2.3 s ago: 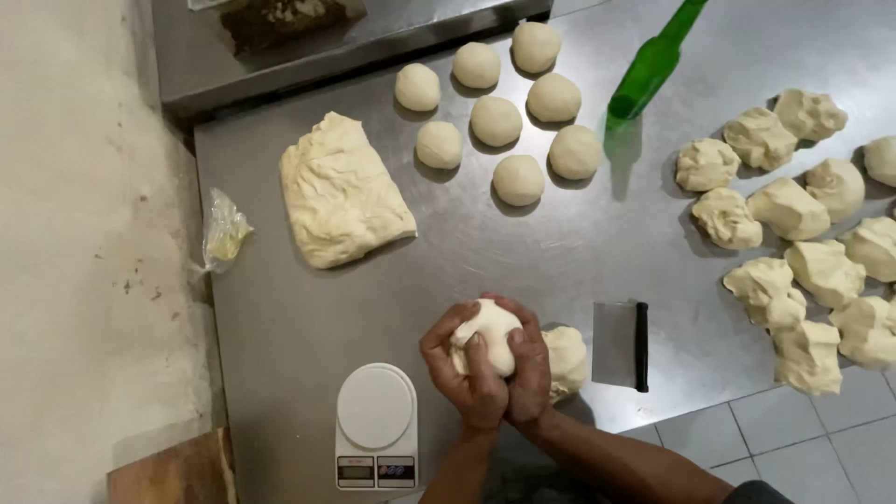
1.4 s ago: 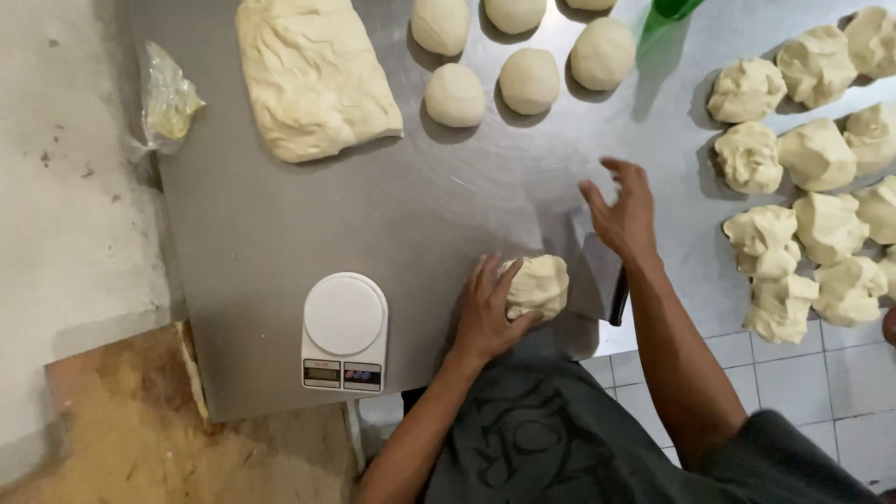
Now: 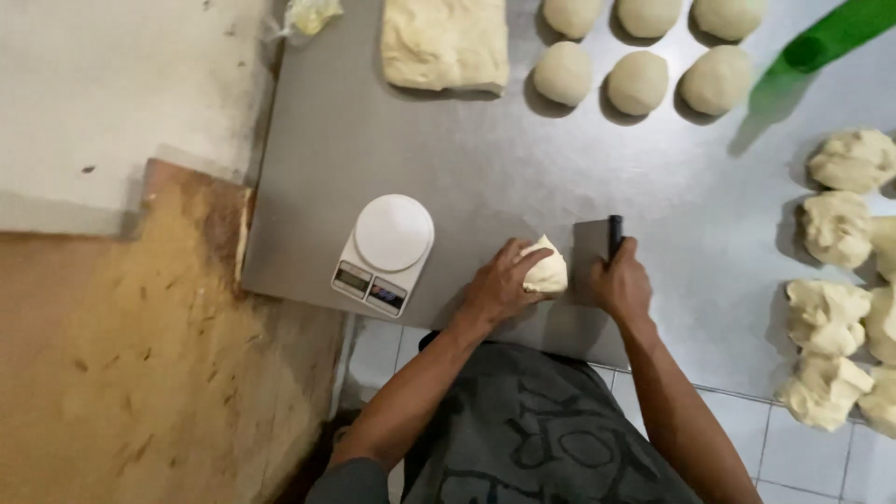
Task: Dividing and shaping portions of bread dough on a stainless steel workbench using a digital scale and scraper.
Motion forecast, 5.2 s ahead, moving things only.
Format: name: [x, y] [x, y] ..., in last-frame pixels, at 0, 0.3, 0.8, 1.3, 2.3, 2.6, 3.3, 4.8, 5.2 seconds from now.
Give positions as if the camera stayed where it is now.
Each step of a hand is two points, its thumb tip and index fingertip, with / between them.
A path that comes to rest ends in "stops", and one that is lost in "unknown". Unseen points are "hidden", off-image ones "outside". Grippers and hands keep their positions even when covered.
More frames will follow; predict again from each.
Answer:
dough portion: [542, 267] [406, 228] [387, 225] [387, 225] [387, 225] [387, 225] [387, 225] [387, 225] [395, 229]
metal dough scraper with black handle: [599, 255] [605, 257] [564, 272] [560, 281] [393, 261] [391, 243] [579, 251] [487, 265] [523, 269]
small dough scrap: hidden hidden [510, 278] [508, 272] [491, 270] [491, 270] [519, 261] hidden [503, 274]
left hand: [545, 292]/[547, 248] [423, 256]/[407, 189] [532, 293]/[531, 265] [498, 281]/[499, 268] [365, 255]/[363, 247] [380, 261]/[385, 251] [514, 282]/[516, 276] [472, 277]/[471, 266] [396, 242]/[387, 219]
right hand: [599, 259]/[624, 249] [598, 253]/[622, 252] [562, 264]/[560, 256] [561, 273]/[568, 262] [400, 264]/[413, 238] [397, 254]/[416, 232] [572, 250]/[590, 232] [494, 269]/[507, 242] [519, 256]/[541, 246]

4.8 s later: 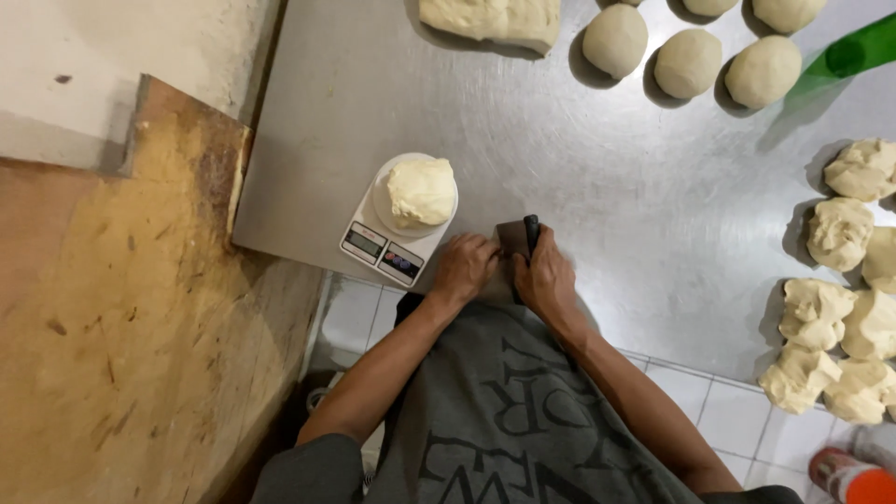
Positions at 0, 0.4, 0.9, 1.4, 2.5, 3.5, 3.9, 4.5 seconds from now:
dough portion: [421, 192] [426, 197] [398, 173] [502, 234] [520, 262] [636, 334] [629, 329] [649, 327]
metal dough scraper with black handle: [518, 249] [557, 258] [618, 272] stops
left hand: [495, 258]/[495, 248] [429, 212]/[424, 186] [387, 157]/[383, 156] [424, 210]/[450, 200] [506, 246]/[520, 234] unknown
right hand: [519, 253]/[537, 228] [551, 245]/[572, 236] [568, 256]/[601, 224] [503, 233]/[522, 227] [534, 258]/[536, 249] [689, 409]/[713, 343] [694, 332]/[683, 314] [744, 336]/[718, 304]

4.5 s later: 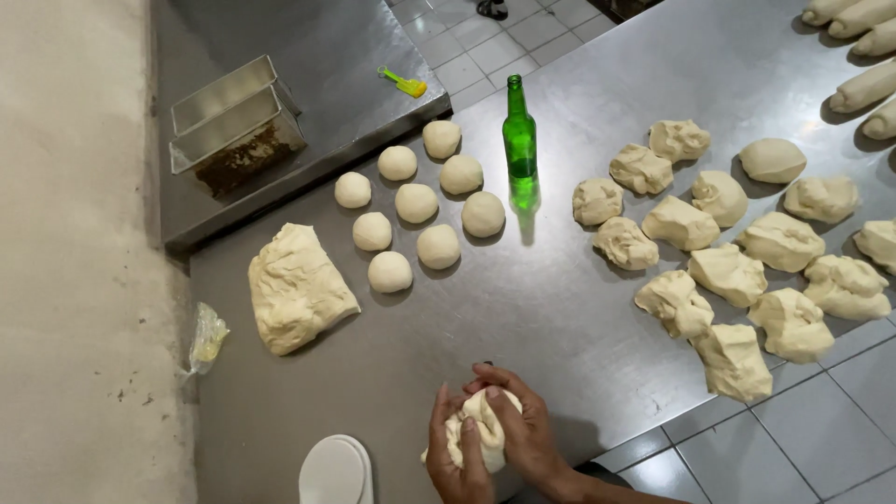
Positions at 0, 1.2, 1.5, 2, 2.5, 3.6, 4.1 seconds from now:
dough portion: [477, 428] [535, 376] [525, 379] [523, 375] [523, 371] [529, 280] [503, 295]
small dough scrap: [444, 452] [444, 452] [444, 452] [444, 452] [444, 452] [444, 452] [432, 467]
left hand: [468, 422]/[452, 393] [502, 370]/[511, 352] [497, 370]/[491, 355] [495, 364]/[502, 357] [503, 359]/[498, 334] [480, 409]/[467, 395] [464, 479]/[440, 456]
right hand: [495, 388]/[472, 381] [554, 366]/[526, 347] [557, 362]/[529, 344] [550, 357]/[523, 334] [550, 344]/[518, 337] [514, 284]/[514, 249] [539, 192]/[503, 128]

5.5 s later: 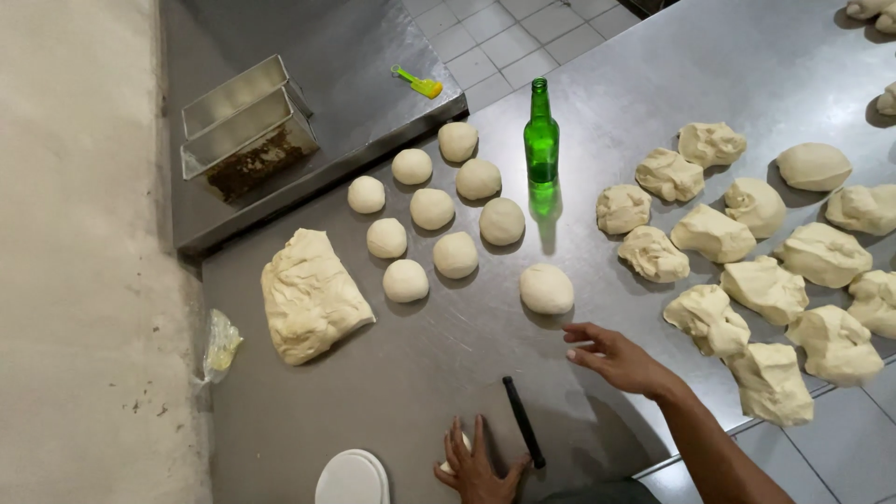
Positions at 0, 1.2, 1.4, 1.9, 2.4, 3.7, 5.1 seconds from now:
small dough scrap: [455, 454] [442, 456] [455, 420] [496, 402] [488, 410] [464, 424] [466, 420]
left hand: [525, 460]/[475, 419] [439, 450]/[429, 439] [462, 427]/[448, 409] [549, 446]/[508, 386] [494, 417]/[493, 397] [470, 419]/[460, 408] [471, 417]/[463, 404]
right hand: [571, 350]/[567, 326] [498, 435]/[485, 413] [525, 399]/[518, 387] [537, 382]/[533, 373] [521, 418]/[535, 394] [500, 415]/[515, 399] [507, 418]/[515, 396]

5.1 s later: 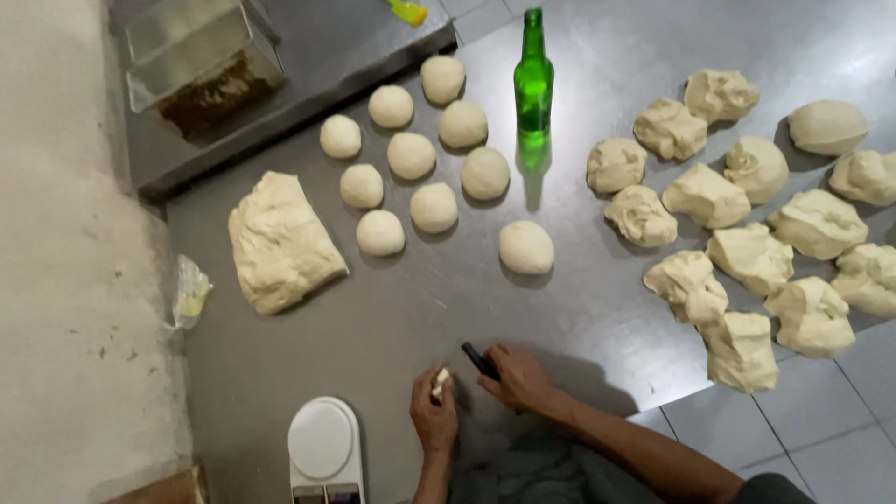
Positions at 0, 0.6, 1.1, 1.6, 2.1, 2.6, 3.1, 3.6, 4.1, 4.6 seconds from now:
metal dough scraper with black handle: [484, 372] [519, 378] [509, 390] [493, 375] [235, 256] [232, 200] [238, 195] [251, 206] [269, 193] [253, 216]
small dough scrap: [441, 382] [445, 364] [406, 322] [428, 306] stops
left hand: [446, 379]/[439, 366] [444, 362]/[435, 346] [412, 329]/[399, 311] [332, 308]/[297, 295] [283, 276]/[249, 275] [293, 216]/[280, 201] [272, 231]/[264, 223] [268, 242]/[251, 233] [267, 245]/[258, 236] [297, 245]/[280, 226]
right hand: [481, 381]/[490, 360] [535, 365]/[538, 345] [531, 379]/[546, 351] [523, 360]/[540, 353] [298, 244]/[306, 214] [277, 200]/[284, 181] [281, 198]/[285, 180] [294, 203]/[300, 182] [307, 184]/[313, 165] [303, 227]/[314, 207]

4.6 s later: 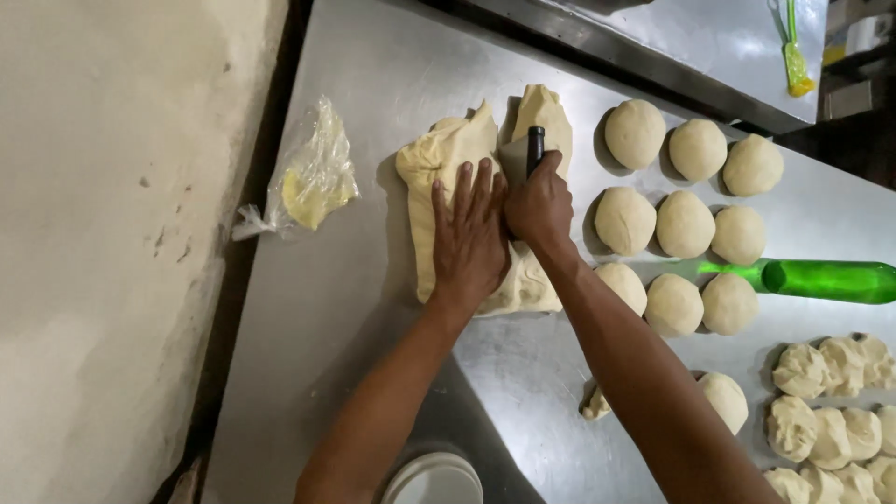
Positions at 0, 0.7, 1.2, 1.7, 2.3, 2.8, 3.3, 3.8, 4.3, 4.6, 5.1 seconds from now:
metal dough scraper with black handle: [522, 168] [522, 237] [571, 225] [523, 275] [709, 492] [619, 206] [555, 118] [687, 215] outside outside [652, 140]
small dough scrap: [595, 405] [595, 405] [595, 405] [599, 389] [605, 368] [565, 284] hidden hidden hidden hidden hidden
long dough strip: [540, 175] [540, 175] [540, 175] [540, 175] [540, 175] [540, 175] [528, 193] [584, 228] [673, 499] outside outside
left hand: [504, 224]/[498, 175] [469, 243]/[463, 195] [448, 241]/[446, 198] [511, 332]/[490, 284] [626, 395]/[635, 377] [586, 317]/[569, 259] [565, 291]/[569, 249] [611, 361]/[612, 331] outside outside outside
right hand: [503, 182]/[541, 169] [512, 252]/[541, 237] [565, 221]/[590, 205] [542, 266]/[562, 253] [721, 485]/[729, 468] [641, 189]/[617, 199] [563, 91]/[539, 123] [709, 179]/[658, 191] outside outside [652, 149]/[688, 101]

